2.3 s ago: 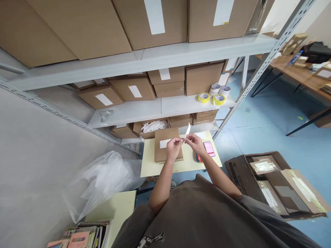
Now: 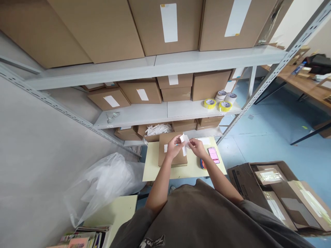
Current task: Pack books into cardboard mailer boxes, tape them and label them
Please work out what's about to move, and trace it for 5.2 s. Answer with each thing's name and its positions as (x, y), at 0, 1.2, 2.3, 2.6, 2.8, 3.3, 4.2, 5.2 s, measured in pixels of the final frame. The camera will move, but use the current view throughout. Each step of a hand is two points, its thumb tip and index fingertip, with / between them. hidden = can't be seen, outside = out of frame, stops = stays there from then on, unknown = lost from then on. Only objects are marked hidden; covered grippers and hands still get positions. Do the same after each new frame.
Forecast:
white adhesive label: (183, 138) (182, 139) (147, 138) (135, 142) (141, 139) (171, 137) (181, 154) (182, 155)
translucent label backing paper: (187, 141) (199, 138) (162, 133) (155, 129) hidden hidden hidden hidden
left hand: (185, 141)/(182, 137) (176, 136)/(175, 137) (141, 138)/(144, 139) (131, 142)/(136, 143) (140, 141)/(143, 142) (173, 148)/(170, 142) (179, 148)/(179, 150) (179, 153)/(180, 149)
right hand: (187, 143)/(188, 145) (202, 138)/(202, 140) (161, 132)/(165, 133) (155, 126)/(157, 127) (154, 130)/(156, 135) (174, 139)/(175, 142) (184, 159)/(188, 157) (184, 158)/(184, 152)

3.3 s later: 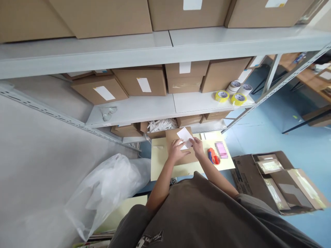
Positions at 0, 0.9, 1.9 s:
white adhesive label: (185, 136) (192, 152) (192, 152)
left hand: (188, 148)/(184, 141) (189, 146)/(189, 147) (190, 151)/(189, 146)
right hand: (189, 139)/(189, 141) (196, 157)/(199, 155) (195, 155)/(194, 149)

